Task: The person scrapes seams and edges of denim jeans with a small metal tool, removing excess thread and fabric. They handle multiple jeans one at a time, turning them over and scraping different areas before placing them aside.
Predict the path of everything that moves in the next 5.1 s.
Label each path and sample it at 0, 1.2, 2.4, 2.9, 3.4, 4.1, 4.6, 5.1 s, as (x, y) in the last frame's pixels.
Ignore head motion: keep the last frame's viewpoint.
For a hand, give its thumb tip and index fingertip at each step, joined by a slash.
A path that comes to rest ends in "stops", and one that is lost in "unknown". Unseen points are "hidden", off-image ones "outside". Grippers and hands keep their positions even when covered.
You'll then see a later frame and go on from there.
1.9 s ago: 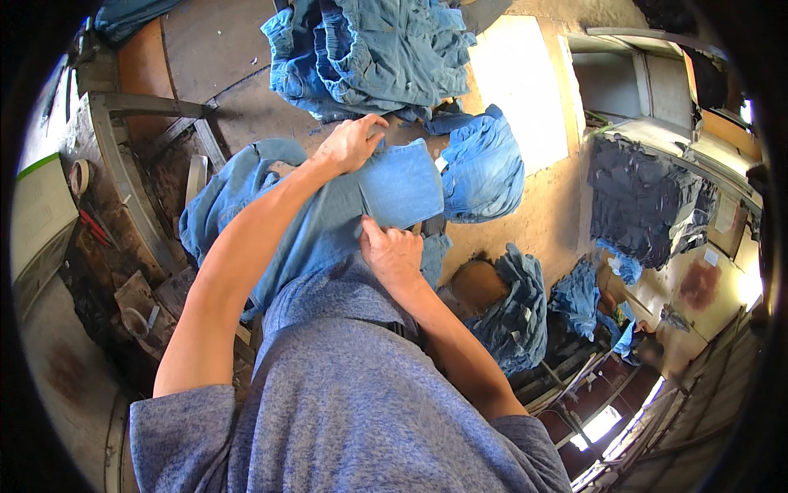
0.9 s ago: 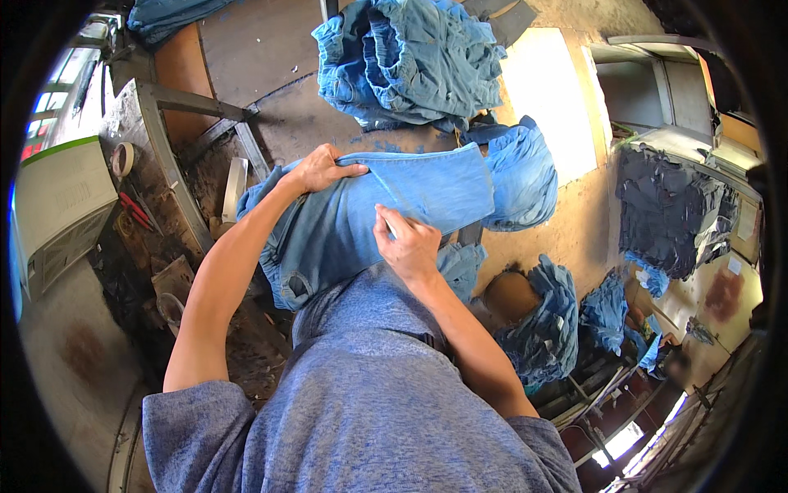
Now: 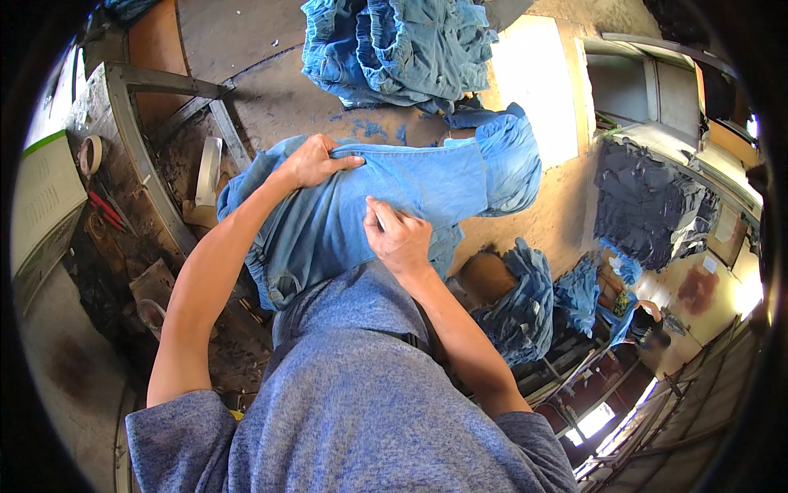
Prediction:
light blue denim jeans: (345, 207) (346, 205) (344, 206) (338, 211) (330, 200) (326, 204) stops
small metal scraping tool: (377, 217) (381, 224) (381, 225) (385, 222) (325, 244) (325, 250) (325, 253) (327, 261)
left hand: (362, 164)/(332, 170) (362, 162)/(334, 170) (366, 162)/(330, 169) (364, 161)/(337, 160) (347, 145)/(342, 128) stops
right hand: (372, 212)/(370, 202) (381, 220)/(380, 213) (372, 221)/(371, 213) (373, 219)/(372, 209) (320, 237)/(316, 229) (325, 245)/(320, 239) (325, 251)/(320, 243) (327, 256)/(323, 249)

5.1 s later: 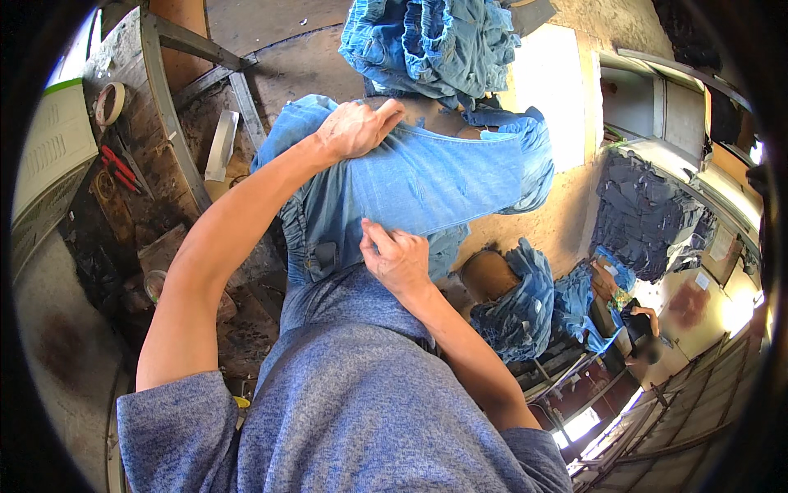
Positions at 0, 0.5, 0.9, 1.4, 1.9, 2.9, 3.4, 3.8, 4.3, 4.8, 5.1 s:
light blue denim jeans: (372, 185) (376, 184) (383, 178) (386, 181) (380, 189) (379, 199) (377, 200) (379, 196) (385, 197) (431, 181) (434, 166)
small metal scraping tool: (371, 239) (383, 223) (394, 211) (406, 196) (441, 204) (422, 224) (412, 226) (401, 226) (440, 186) (478, 188) (449, 187)
left hand: (396, 121)/(396, 108) (397, 121)/(394, 108) (356, 211)/(355, 195) (357, 242)/(357, 215) (337, 247)/(319, 232) (363, 254)/(355, 231) (366, 255)/(362, 232) (364, 250)/(361, 232) (357, 248)/(353, 223) (416, 195)/(414, 193) (418, 195)/(423, 197)
right hand: (371, 234)/(368, 226) (371, 236)/(368, 227) (387, 202)/(397, 190) (399, 190)/(415, 192) (423, 206)/(423, 200) (393, 233)/(393, 236) (385, 234)/(392, 240) (381, 241)/(387, 240) (416, 197)/(419, 198) (459, 180)/(454, 196) (436, 179)/(439, 183)

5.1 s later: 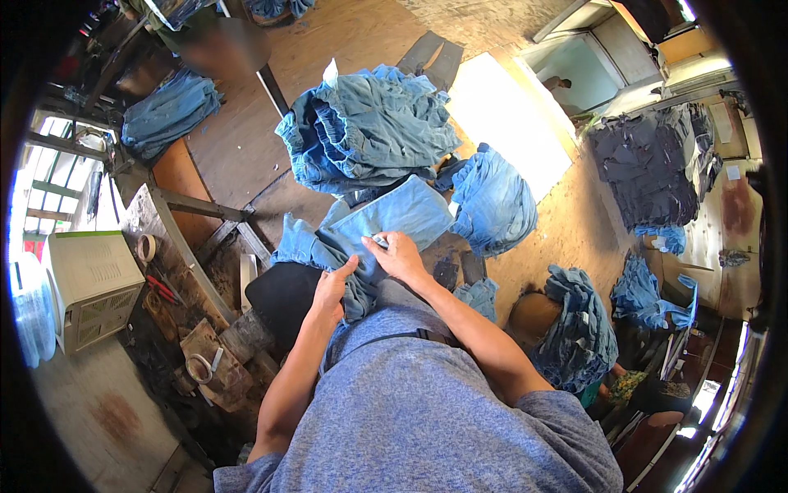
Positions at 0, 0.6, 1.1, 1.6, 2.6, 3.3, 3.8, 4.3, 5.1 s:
small metal scraping tool: (380, 242) (381, 247) (385, 245) (383, 247) (421, 233) (385, 256) (378, 249) (374, 251) (378, 244)
left hand: (350, 256)/(360, 257) (360, 267)/(364, 264) (353, 277)/(358, 272) (357, 273)/(362, 271) (349, 276)/(358, 276) (347, 278)/(349, 271) (360, 266)/(363, 264) (353, 271)/(352, 265) (351, 274)/(351, 266)
right hand: (360, 240)/(377, 244) (365, 245)/(380, 251) (369, 242)/(383, 251) (367, 246)/(382, 253) (403, 230)/(414, 245) (372, 265)/(375, 265) (367, 263)/(372, 265) (356, 263)/(366, 266) (363, 255)/(372, 259)

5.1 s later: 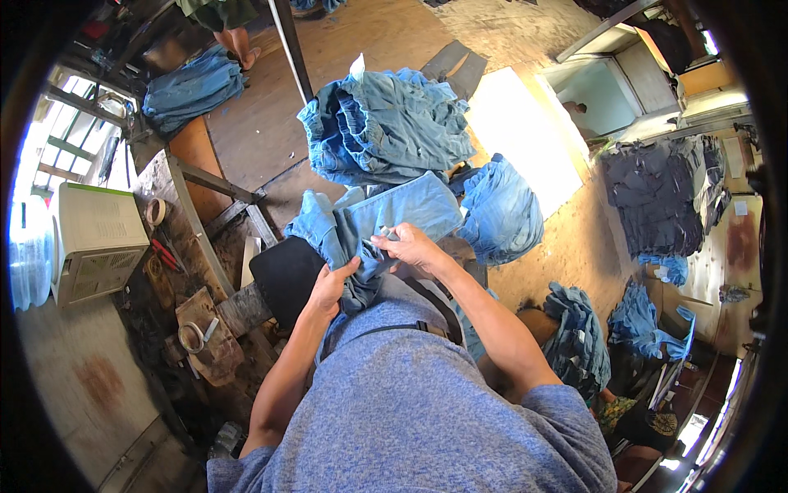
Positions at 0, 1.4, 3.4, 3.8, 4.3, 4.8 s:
light blue denim jeans: (359, 224) (361, 228) (366, 231) (366, 232) (390, 218) (385, 215)
small metal scraping tool: (387, 233) (395, 228) (380, 260) (381, 280) (449, 212) (413, 217)
left hand: (357, 258)/(358, 251) (361, 262)/(363, 256) (361, 288)/(359, 274) (359, 286)/(357, 271) (377, 235)/(384, 239) (389, 236)/(392, 239)
right hand: (371, 241)/(379, 247) (386, 230)/(392, 228) (378, 280)/(387, 279) (379, 278)/(384, 274) (437, 219)/(442, 226) (408, 214)/(416, 223)

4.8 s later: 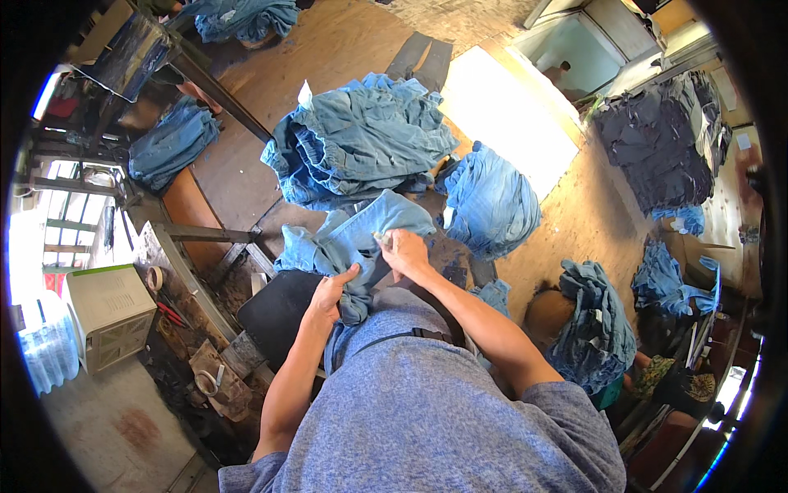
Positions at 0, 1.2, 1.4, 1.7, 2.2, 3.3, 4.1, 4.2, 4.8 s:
small metal scraping tool: (382, 239) (370, 243) (379, 234) (367, 246) (380, 236) (368, 249) (388, 243) (383, 258) (387, 247)
left hand: (356, 266)/(362, 267) (354, 269)/(359, 267) (354, 269)/(359, 267) (353, 267)/(358, 264) (355, 267)/(357, 261) (358, 266)/(360, 262) (354, 286)/(363, 273) stops
right hand: (375, 238)/(388, 244) (362, 256)/(373, 260) (364, 244)/(376, 250) (364, 255)/(373, 259) (364, 249)/(372, 254) (366, 261)/(377, 265) (382, 250)/(396, 250) (381, 254)/(393, 253) (386, 247)/(397, 240)

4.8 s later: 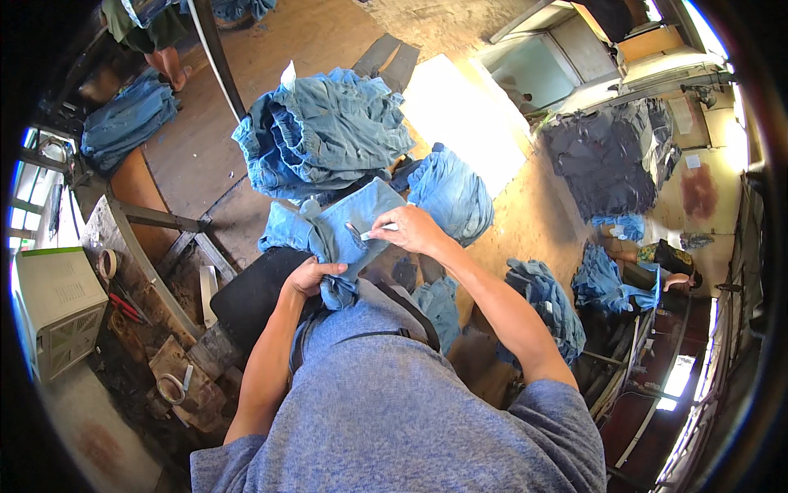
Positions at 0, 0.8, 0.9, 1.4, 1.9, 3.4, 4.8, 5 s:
light blue denim jeans: (339, 230) (347, 228) (342, 233) (326, 240) (322, 243) (426, 171) (355, 126) (355, 126)
small metal scraping tool: (376, 232) (390, 197) (386, 210) (366, 227) (371, 223) (562, 132) (440, 216) (440, 214)
left hand: (343, 267)/(349, 257) (351, 256)/(355, 253) (354, 250)/(357, 251) (355, 244)/(343, 241) (346, 266)/(341, 256) (380, 149)/(384, 149) (371, 343)/(368, 353) (365, 329)/(365, 344)
right hand: (376, 231)/(385, 225) (386, 209)/(394, 211) (381, 215)/(385, 218) (362, 242)/(362, 245) (370, 232)/(372, 232) (541, 121)/(544, 130) (429, 216)/(441, 222) (436, 218)/(441, 220)

